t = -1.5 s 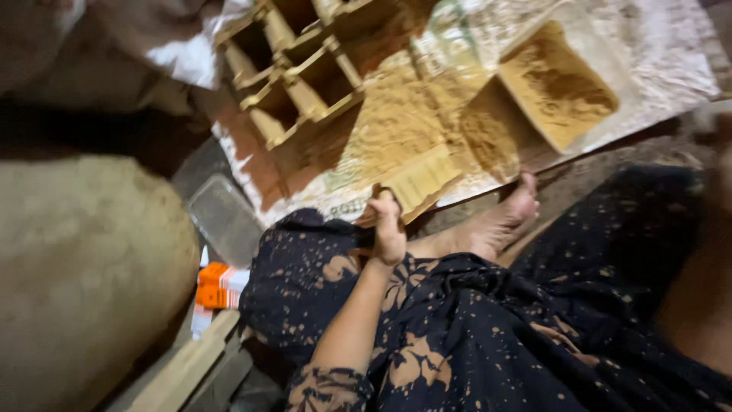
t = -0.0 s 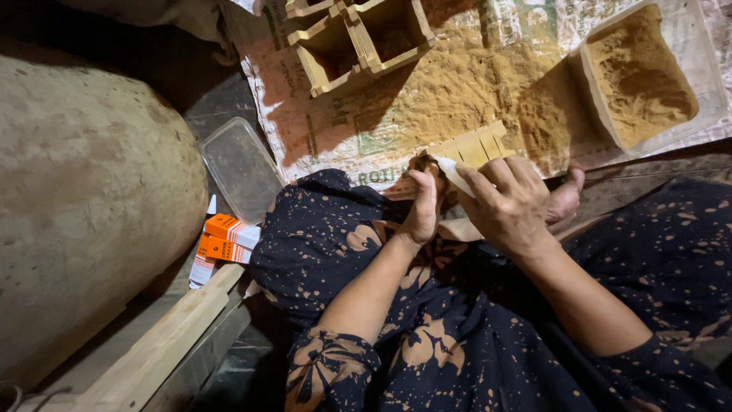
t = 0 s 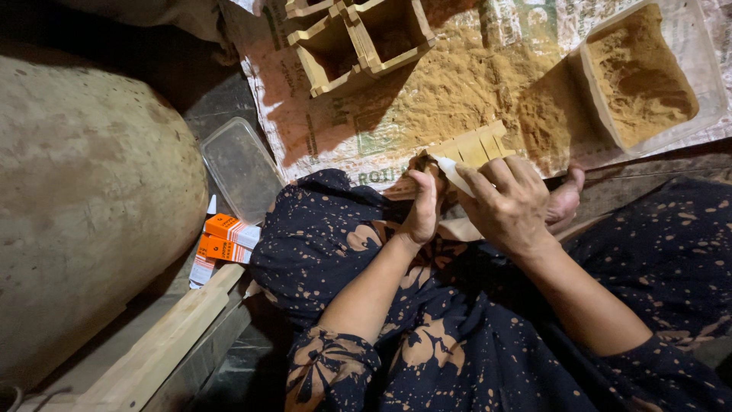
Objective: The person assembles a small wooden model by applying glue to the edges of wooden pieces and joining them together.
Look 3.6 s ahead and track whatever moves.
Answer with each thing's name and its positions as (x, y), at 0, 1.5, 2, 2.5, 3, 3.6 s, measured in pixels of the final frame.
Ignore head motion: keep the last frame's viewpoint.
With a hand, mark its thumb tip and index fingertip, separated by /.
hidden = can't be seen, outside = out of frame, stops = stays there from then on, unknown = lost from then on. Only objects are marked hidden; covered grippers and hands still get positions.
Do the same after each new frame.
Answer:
small white glue bottle: (456, 175) (483, 165) (496, 161) (508, 156) (512, 156) (470, 172)
left hand: (413, 177)/(438, 157) (413, 180)/(446, 178) (413, 183)/(435, 165) (413, 183)/(434, 165) (415, 183)/(434, 164) (417, 179)/(445, 174)
right hand: (464, 176)/(464, 174) (488, 170)/(494, 172) (502, 166)/(507, 166) (510, 159)/(517, 158) (511, 163)/(523, 160) (474, 173)/(479, 169)

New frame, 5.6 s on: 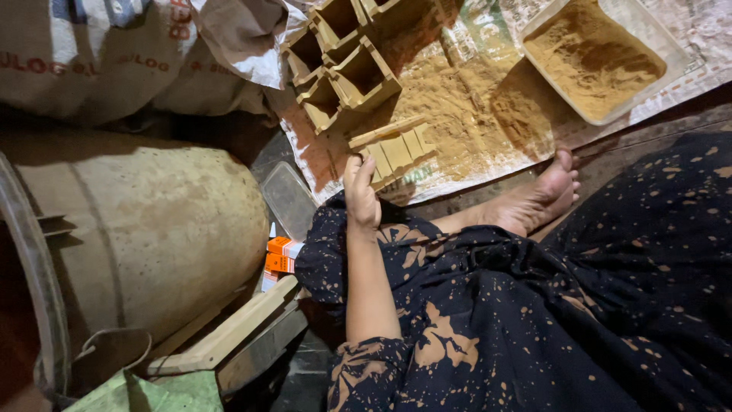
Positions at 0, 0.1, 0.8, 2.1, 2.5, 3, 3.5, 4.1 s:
small grooved wooden box: (393, 152) (392, 154) (383, 165) (394, 158) (395, 159) (396, 161) stops
left hand: (368, 164)/(368, 156) (366, 164)/(364, 171) (346, 162)/(359, 149) (371, 164)/(377, 173) (368, 168)/(375, 170) (364, 170)/(371, 170) (368, 172)/(372, 168) (370, 175)/(376, 172)

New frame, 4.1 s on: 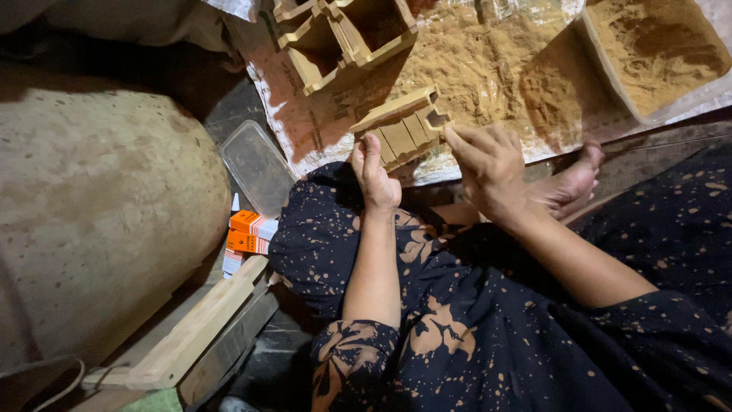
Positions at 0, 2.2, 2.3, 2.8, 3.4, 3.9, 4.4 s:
small grooved wooden box: (401, 130) (392, 133) (390, 129) (392, 145) (411, 135) (418, 139) (419, 139)
small white glue bottle: hidden outside outside outside (531, 150) (490, 166) (487, 165)
left hand: (364, 143)/(370, 140) (367, 148)/(370, 129) (363, 148)/(367, 133) (361, 154)/(362, 135) (383, 152)/(388, 151) (392, 152)/(387, 137) (392, 154)/(383, 137)

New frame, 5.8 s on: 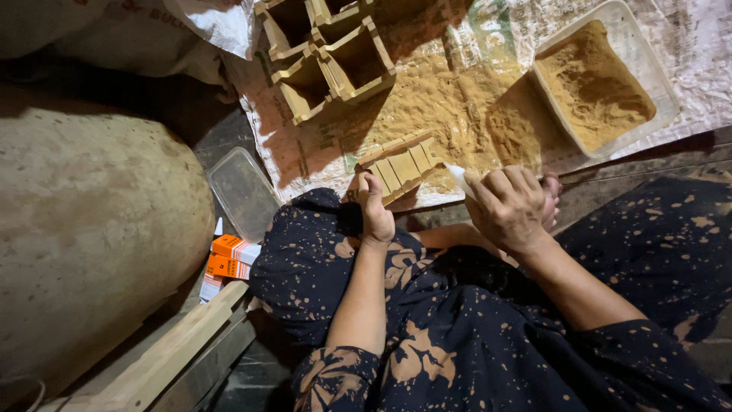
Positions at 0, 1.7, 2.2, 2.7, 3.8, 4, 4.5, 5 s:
small grooved wooden box: (399, 166) (411, 135) (410, 145) (418, 153) (447, 161) stops
small white glue bottle: (463, 181) hidden hidden outside hidden hidden hidden hidden
left hand: (368, 177)/(364, 165) (450, 145)/(429, 126) (379, 176)/(391, 110) (413, 179)/(405, 116) (442, 186)/(416, 121) (446, 184)/(427, 118) (446, 189)/(426, 119) (445, 192)/(422, 118)

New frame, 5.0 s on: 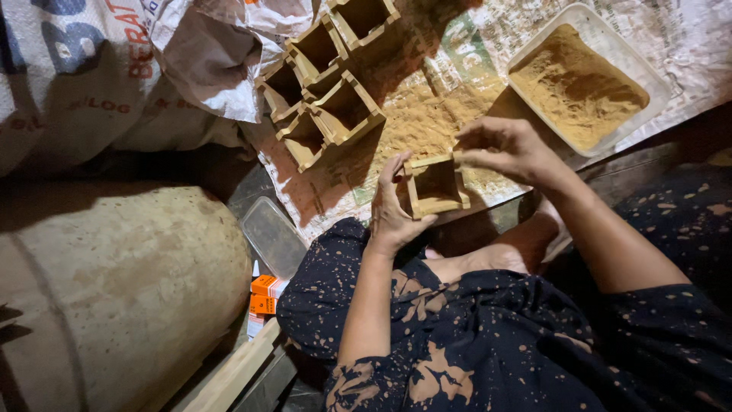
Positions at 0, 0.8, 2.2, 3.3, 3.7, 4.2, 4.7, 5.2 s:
small grooved wooden box: (433, 187) (445, 187) (432, 190) (419, 176) (408, 169) (414, 169) (417, 169) (421, 169)
left hand: (438, 214)/(400, 152) (455, 205)/(418, 164) (453, 200)/(417, 165) (439, 198)/(386, 159) (429, 194)/(374, 156) (429, 199)/(380, 155) (432, 200)/(387, 149) (441, 195)/(393, 150)
right hand: (465, 156)/(458, 139) (533, 100)/(537, 101) (443, 173)/(433, 171) (557, 102)/(555, 111) (587, 112)/(573, 135) (457, 173)/(460, 173) (454, 178)/(458, 172) (534, 102)/(531, 103)

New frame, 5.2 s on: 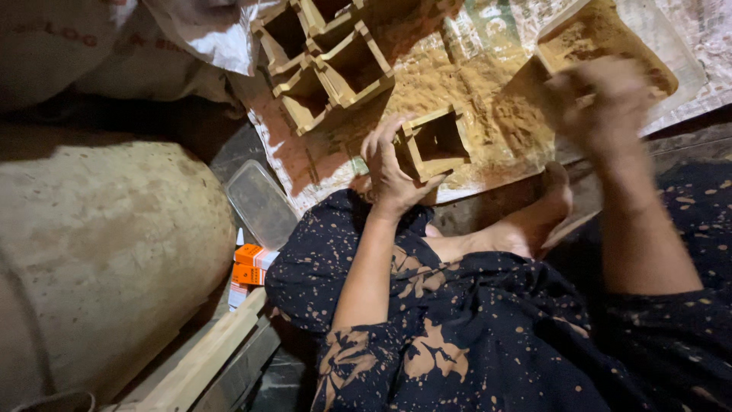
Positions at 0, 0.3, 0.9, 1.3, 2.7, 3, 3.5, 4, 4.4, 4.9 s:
small grooved wooden box: (433, 144) (428, 145) (426, 142) stops
left hand: (452, 173)/(405, 121) (449, 174)/(397, 125) (448, 164)/(392, 125) (446, 163)/(385, 128) (444, 164)/(390, 121) (444, 163)/(392, 116) stops
right hand: (556, 81)/(554, 83) (612, 96)/(599, 99) (469, 137)/(473, 139) (468, 140)/(458, 135) (614, 98)/(602, 102) (523, 128)/(515, 149) (421, 174)/(423, 174) (434, 177)/(413, 172) (421, 171)/(422, 157) (615, 76)/(605, 77)

